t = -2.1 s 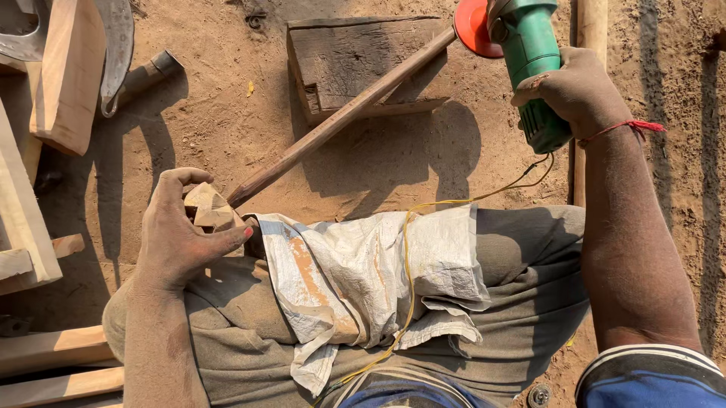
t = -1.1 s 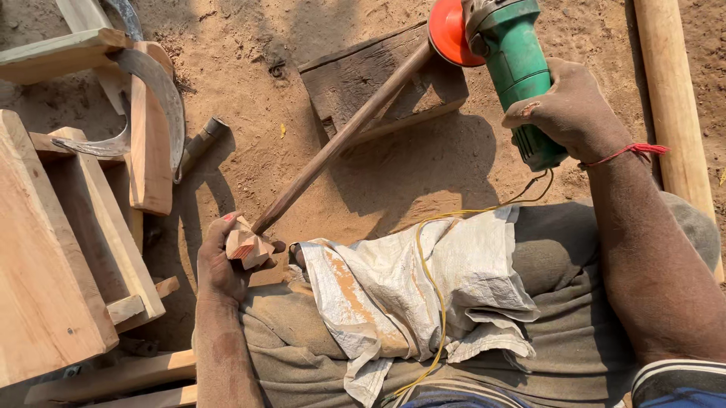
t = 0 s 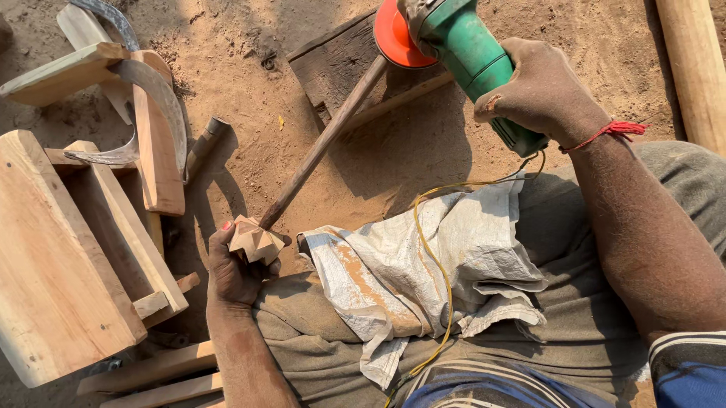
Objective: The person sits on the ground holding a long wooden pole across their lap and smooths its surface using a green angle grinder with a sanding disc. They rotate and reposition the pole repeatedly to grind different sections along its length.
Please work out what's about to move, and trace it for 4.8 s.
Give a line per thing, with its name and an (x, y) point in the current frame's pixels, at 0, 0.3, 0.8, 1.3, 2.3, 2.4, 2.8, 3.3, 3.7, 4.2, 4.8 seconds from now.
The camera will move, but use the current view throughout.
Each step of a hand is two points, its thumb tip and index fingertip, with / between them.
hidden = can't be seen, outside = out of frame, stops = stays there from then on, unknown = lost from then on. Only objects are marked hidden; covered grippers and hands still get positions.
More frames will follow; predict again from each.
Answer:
green angle grinder with orange disc: (471, 54) (486, 32) (412, 110) (410, 93) (373, 137) (415, 63) (549, 7) (570, 22) (516, 49) (500, 51) (497, 54)
thin dark wooden stick with carved star head: (335, 127) (325, 130) (318, 144) (325, 120) (294, 149) (300, 131) (323, 100) (302, 125) (329, 139) (321, 135) (318, 124)
left hand: (227, 221)/(259, 223) (215, 217)/(249, 218) (226, 243)/(255, 232) (221, 226)/(259, 235) (213, 231)/(245, 251) (219, 221)/(250, 245) (234, 190)/(220, 218) (289, 162)/(274, 171) (311, 172)/(295, 194) (299, 145)/(294, 167) (291, 142)/(297, 167)
right hand: (486, 114)/(497, 74) (489, 91)/(494, 48) (436, 169)/(438, 129) (441, 153)/(447, 110) (407, 196)/(406, 150) (437, 124)/(442, 85) (536, 45)/(544, 14) (546, 84)/(556, 49) (512, 110)/(516, 73) (501, 103)/(498, 80) (496, 106)/(495, 87)

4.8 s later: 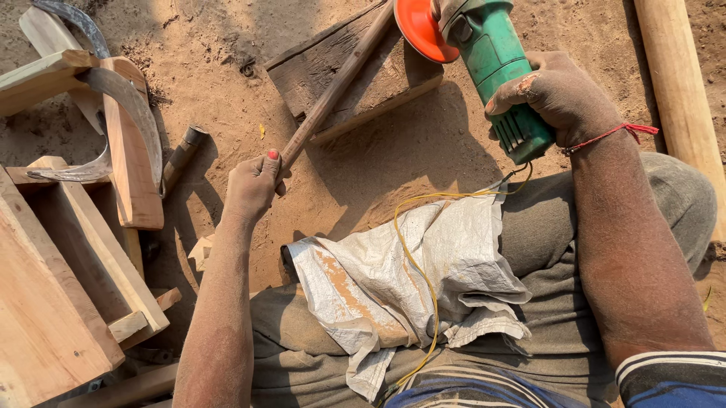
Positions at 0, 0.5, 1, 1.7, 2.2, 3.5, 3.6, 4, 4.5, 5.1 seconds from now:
green angle grinder with orange disc: (495, 54) (532, 53) (502, 59) (511, 52) (443, 97) (442, 78) (472, 28) (394, 126) (469, 35) (483, 40)
thin dark wooden stick with carved star head: (306, 130) (317, 135) (312, 144) (326, 145) (327, 176) (326, 164) (329, 157) (325, 156) (332, 139) (73, 104)
left hand: (278, 151)/(286, 176) (315, 169)/(283, 171) (298, 152)/(301, 186) (317, 165)/(314, 192) (311, 227)/(292, 222) (318, 211)/(299, 223) (315, 211)/(298, 221) (320, 226)/(299, 234) (319, 213)/(298, 222) (104, 128)/(98, 143)
right hand: (495, 110)/(492, 89) (532, 105)/(528, 83) (508, 112)/(501, 92) (504, 108)/(511, 75) (469, 161)/(470, 104) (466, 136)/(470, 91) (479, 89)/(488, 40) (433, 179)/(431, 130) (470, 92)/(484, 72) (423, 58)/(425, 56)

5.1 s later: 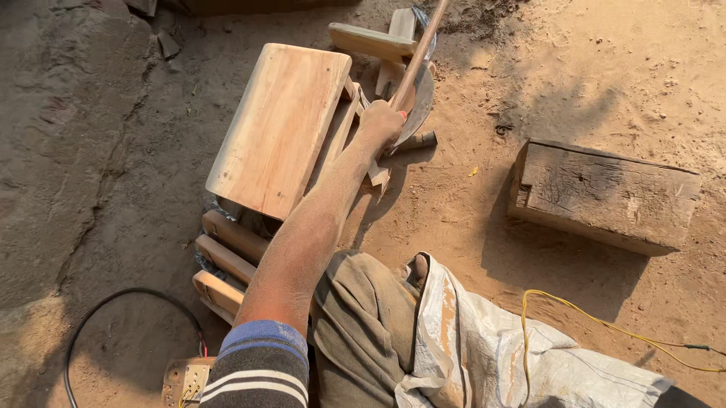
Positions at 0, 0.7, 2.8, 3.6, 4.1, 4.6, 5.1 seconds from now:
thin dark wooden stick with carved star head: (406, 85) (435, 125) stops
thick light wooden pole: outside outside hidden (671, 204) (640, 214) (538, 214) (430, 245)
left hand: (413, 110)/(394, 113) outside unknown
right hand: (680, 245)/(675, 243) outside outside unknown

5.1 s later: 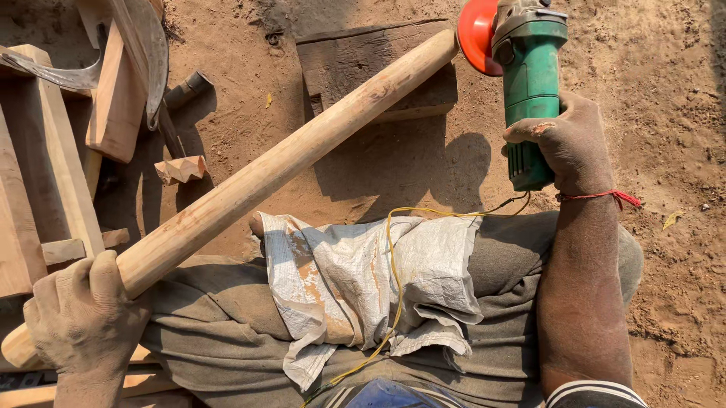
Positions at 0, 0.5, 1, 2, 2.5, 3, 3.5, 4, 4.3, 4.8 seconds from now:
green angle grinder with orange disc: (530, 82) (439, 122) (480, 77) (494, 88) (501, 94) (359, 129) (377, 118) (387, 102) (371, 119) (391, 107)
thick light wooden pole: (244, 190) (261, 190) (248, 175) (299, 101) (281, 93) (250, 106) (247, 102) stops
left hand: (133, 270)/(103, 270) (164, 324)/(138, 269) (200, 233)/(179, 221) (211, 143)/(209, 127) (180, 144)/(169, 121) (185, 154)/(162, 134) (189, 139)/(179, 122) (182, 137)/(176, 115) (194, 149)/(174, 127) (209, 139)/(184, 103)
right hand: (514, 132)/(521, 113) (456, 186)/(455, 135) (476, 140)/(484, 104) unknown

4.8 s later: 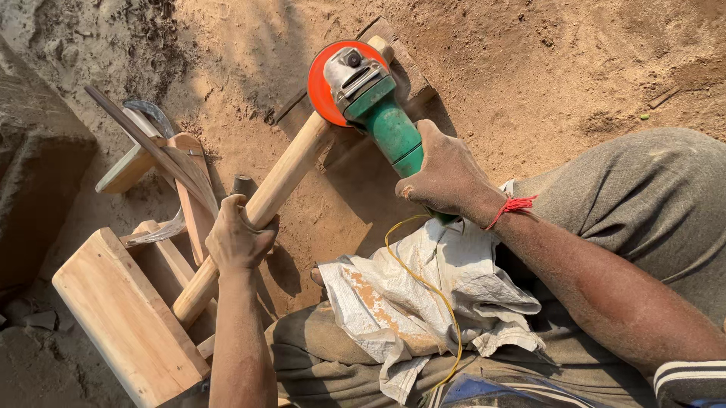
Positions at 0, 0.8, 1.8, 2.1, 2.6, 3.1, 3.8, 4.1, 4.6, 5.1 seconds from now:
green angle grinder with orange disc: (386, 122) (382, 133) (397, 111) (395, 109) (398, 110) (380, 133) (398, 106) (379, 129) (393, 107) (389, 105)
left hand: (274, 219)/(246, 204) (280, 219)/(261, 210) (274, 205)/(254, 200) (276, 212)/(258, 205) (277, 221)/(264, 204) (272, 220)/(260, 209) (279, 217)/(268, 196) (277, 218)/(270, 193) (279, 211)/(264, 193) (279, 208)/(268, 191)

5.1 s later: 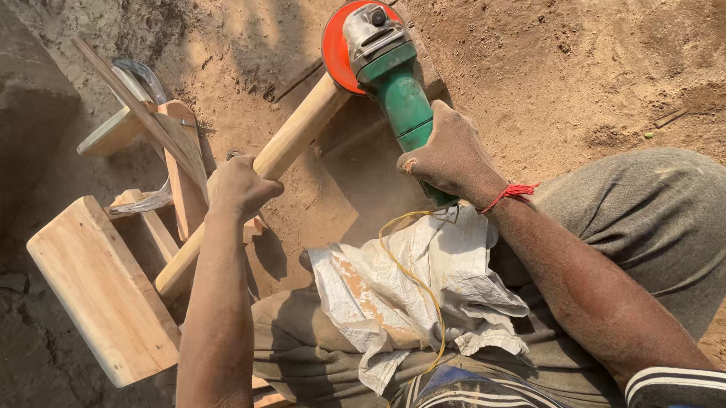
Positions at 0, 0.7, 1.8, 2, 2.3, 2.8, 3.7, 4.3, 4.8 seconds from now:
green angle grinder with orange disc: (398, 93) (388, 119) (377, 129) (402, 100) (373, 127) (395, 97) (405, 107) (375, 137) (389, 120)
left hand: (273, 188)/(263, 169) (279, 189)/(268, 174) (279, 186)/(269, 162) (277, 189)/(268, 166) (275, 188)/(268, 168) (281, 171)/(256, 154) (280, 187)/(268, 166) (279, 173)/(262, 159) (276, 187)/(267, 161)
right hand: (405, 170)/(426, 135) (406, 182)/(423, 148) (405, 188)/(418, 154) (405, 174)/(422, 143) (397, 185)/(413, 149) (399, 169)/(418, 135) (407, 182)/(431, 150) (402, 195)/(419, 161) (404, 184)/(423, 151)

